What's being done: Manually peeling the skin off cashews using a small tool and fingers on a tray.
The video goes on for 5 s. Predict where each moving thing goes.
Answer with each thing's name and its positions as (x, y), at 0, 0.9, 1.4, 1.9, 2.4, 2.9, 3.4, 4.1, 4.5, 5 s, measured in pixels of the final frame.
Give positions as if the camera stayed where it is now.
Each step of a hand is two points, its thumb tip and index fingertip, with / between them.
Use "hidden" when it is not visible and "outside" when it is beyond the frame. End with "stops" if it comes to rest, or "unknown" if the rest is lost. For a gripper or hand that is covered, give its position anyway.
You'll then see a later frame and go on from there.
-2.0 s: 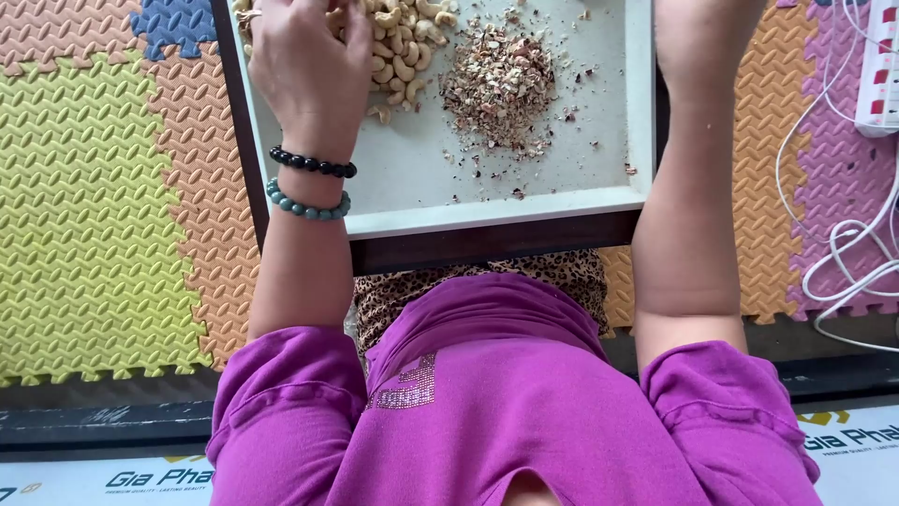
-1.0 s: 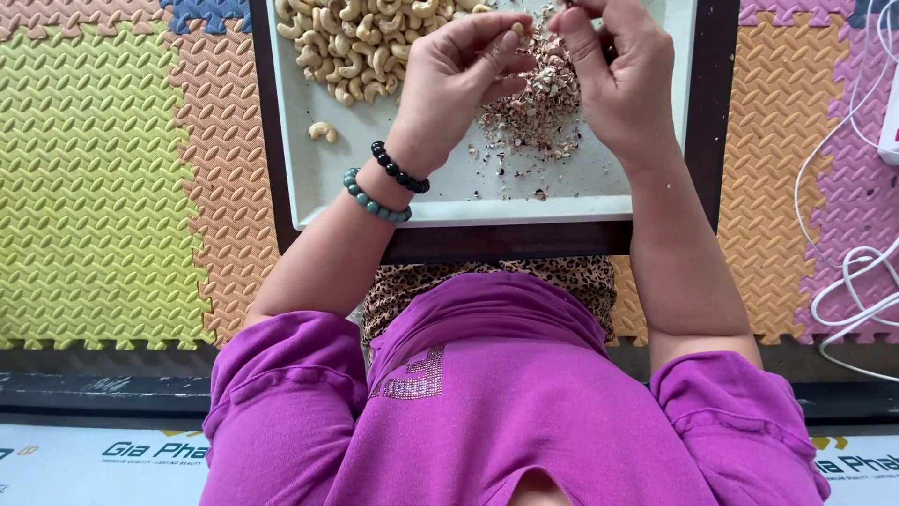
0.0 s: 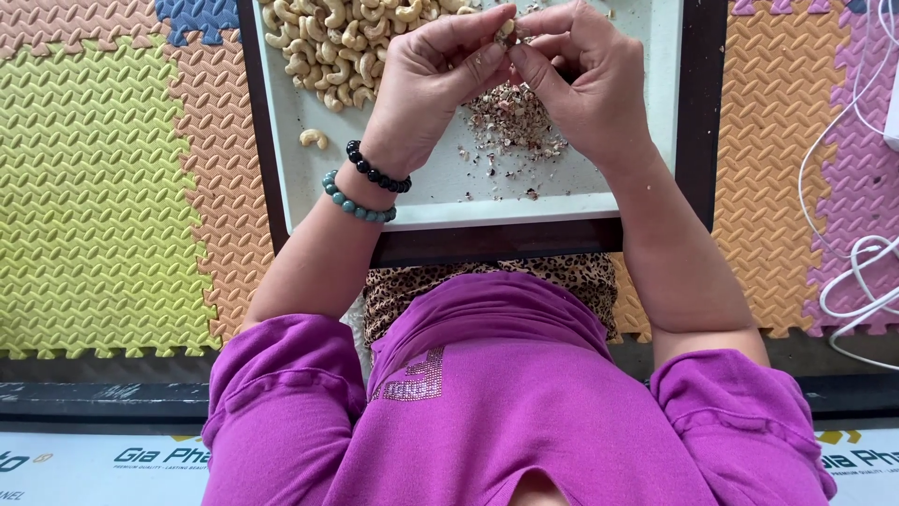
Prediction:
small black-handled peeling knife: (560, 65) (561, 71) (651, 108) (558, 65) (646, 114) (558, 62) (555, 63) (562, 67) (564, 69) (573, 60)
right hand: (508, 55)/(517, 30) (512, 59)/(513, 7) (517, 41)/(512, 9) (510, 57)/(509, 9) (515, 43)/(507, 18) (510, 51)/(516, 8) (507, 60)/(515, 8) (508, 55)/(516, 6) (511, 51)/(510, 11) (519, 39)/(517, 4)

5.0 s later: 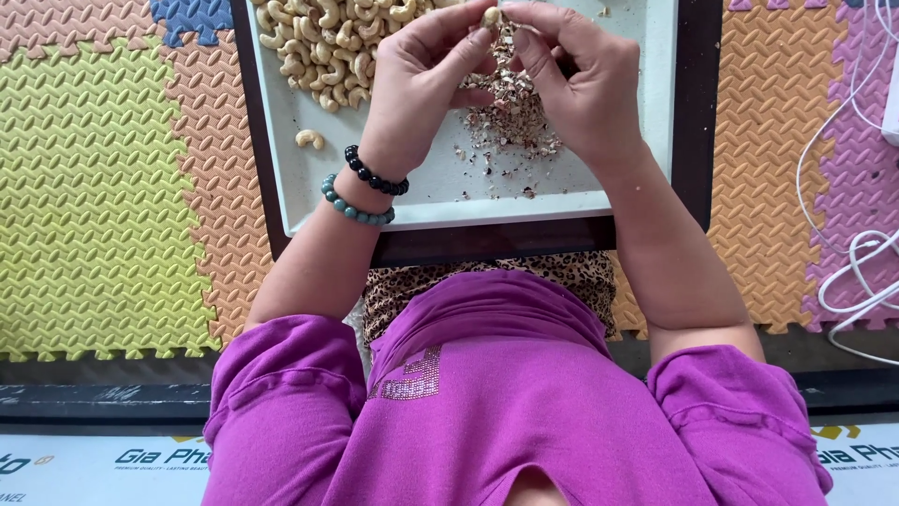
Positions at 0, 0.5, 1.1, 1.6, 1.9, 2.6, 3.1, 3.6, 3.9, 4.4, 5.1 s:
small black-handled peeling knife: (563, 62) (549, 63) (553, 70) (561, 62) (556, 69) (639, 108) (637, 116) (557, 63) (555, 67) (556, 70) (565, 66)
left hand: (484, 42)/(489, 10) (483, 44)/(492, 12) (485, 43)/(498, 24) (480, 32)/(501, 30) (483, 41)/(497, 17) (485, 44)/(503, 40) (489, 49)/(503, 31) (487, 47)/(496, 15) (489, 46)/(486, 1) stops

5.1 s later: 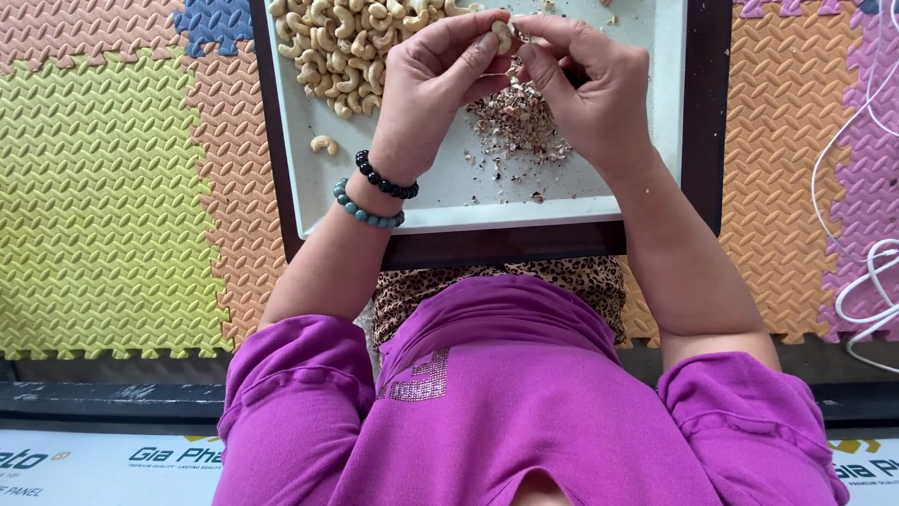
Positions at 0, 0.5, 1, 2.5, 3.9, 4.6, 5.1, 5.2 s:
small black-handled peeling knife: (575, 73) (566, 74) (569, 76) (577, 71) (569, 77) (570, 75) (566, 84) (654, 112)
left hand: (489, 45)/(499, 15) (494, 48)/(507, 19) (498, 54)/(507, 18) (489, 42)/(499, 16) (504, 57)/(502, 23) (489, 48)/(503, 26) (491, 51)/(506, 39) (491, 51)/(508, 40)

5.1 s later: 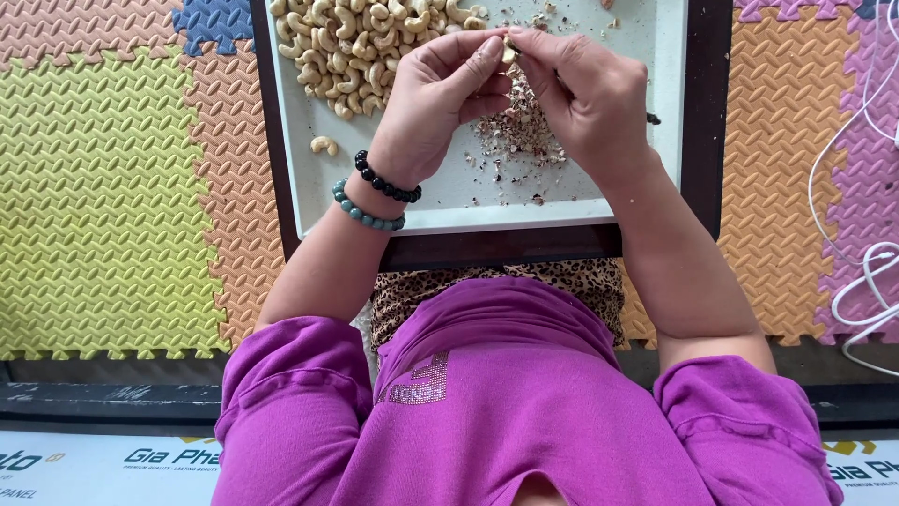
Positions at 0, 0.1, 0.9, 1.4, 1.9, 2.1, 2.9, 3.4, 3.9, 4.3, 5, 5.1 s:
small black-handled peeling knife: (567, 84) (655, 114) (655, 115) (566, 75) (572, 82) (572, 80) (716, 91) (588, 27) (584, 47) (564, 54) (568, 77) (572, 75)
cashew nut: hidden hidden hidden hidden hidden hidden hidden (548, 34) (520, 44) (527, 56) (501, 36) (505, 36)
left hand: (492, 51)/(506, 39) (492, 51)/(509, 40) (487, 52)/(505, 41) (489, 51)/(505, 38) (488, 51)/(507, 42) (491, 52)/(508, 42) (405, 7)/outside (515, 73)/(521, 30) (509, 67)/(513, 34) (512, 65)/(516, 48) (483, 41)/(498, 22) (489, 50)/(501, 22)
right hand: (518, 56)/(515, 35) (521, 51)/(514, 31) (521, 52)/(512, 30) (515, 68)/(515, 31) (521, 59)/(515, 29) (518, 58)/(515, 34) (593, 2)/outside (544, 32)/(558, 7) (512, 53)/outside (507, 78)/outside (516, 62)/(513, 27) (517, 58)/(515, 23)

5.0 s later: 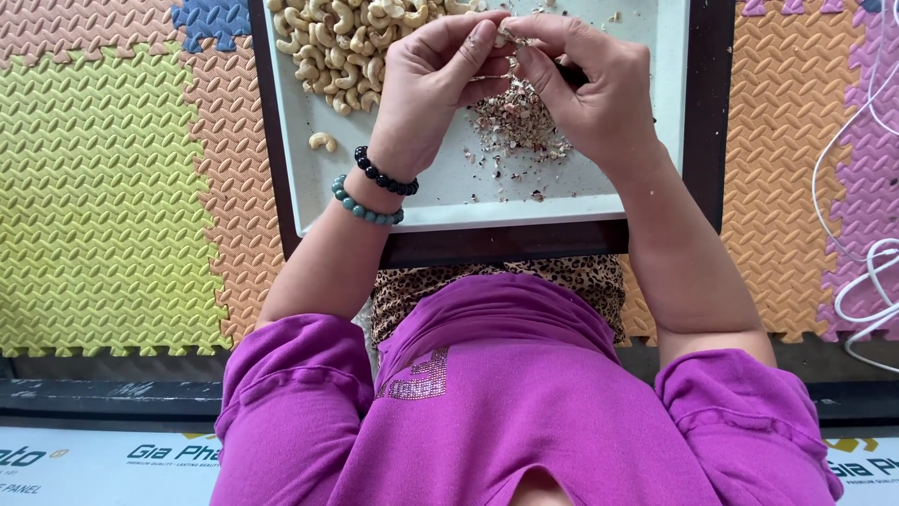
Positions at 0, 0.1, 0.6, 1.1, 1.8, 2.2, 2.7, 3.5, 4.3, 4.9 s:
small black-handled peeling knife: (570, 72) (574, 70) (572, 77) (573, 76) (611, 27) (598, 37) (578, 53) (577, 80) (580, 65) (573, 77)
cashew nut: hidden hidden hidden hidden hidden hidden (524, 48) (508, 38) (518, 30) (511, 33)
left hand: (485, 36)/(500, 17) (490, 45)/(503, 17) (498, 55)/(508, 28) (507, 59)/(508, 25) (512, 57)/(509, 28) (413, 10)/outside (514, 66)/(520, 39) (504, 57)/(499, 18) (509, 58)/(507, 13) (505, 58)/(499, 17)
right hand: (518, 57)/(515, 22) (519, 53)/(517, 18) (522, 51)/(517, 33) (517, 57)/(516, 30) (568, 12)/(578, 7) (558, 30)/outside (516, 60)/outside (516, 70)/(521, 26) (526, 54)/(524, 32) (516, 67)/(519, 17)

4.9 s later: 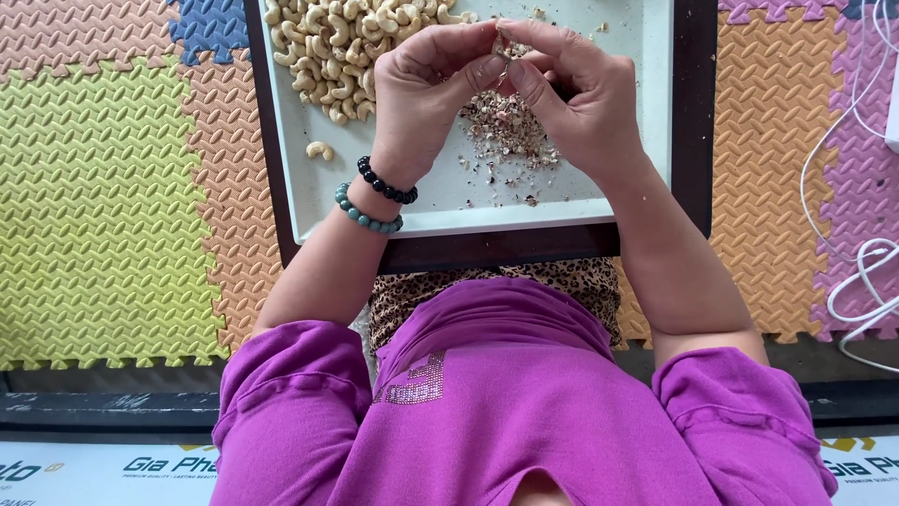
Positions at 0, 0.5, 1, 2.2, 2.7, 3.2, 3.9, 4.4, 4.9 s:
small black-handled peeling knife: (560, 87) (562, 86) (562, 88) (563, 92) (560, 89) (580, 81) (559, 92) stops
left hand: (495, 70)/(488, 30) (504, 81)/(493, 34) (493, 69)/(490, 23) (496, 72)/(495, 32) (499, 75)/(498, 38) (483, 55)/(496, 27) (489, 57)/(491, 21) (493, 59)/(494, 29) (498, 68)/(499, 39)
right hand: (506, 78)/(507, 31) (515, 68)/(510, 43) (510, 73)/(510, 31) (505, 81)/(509, 42) (511, 68)/(511, 48) (531, 54)/(525, 13) (507, 69)/(512, 28) (511, 64)/(509, 34) (508, 69)/(511, 54)

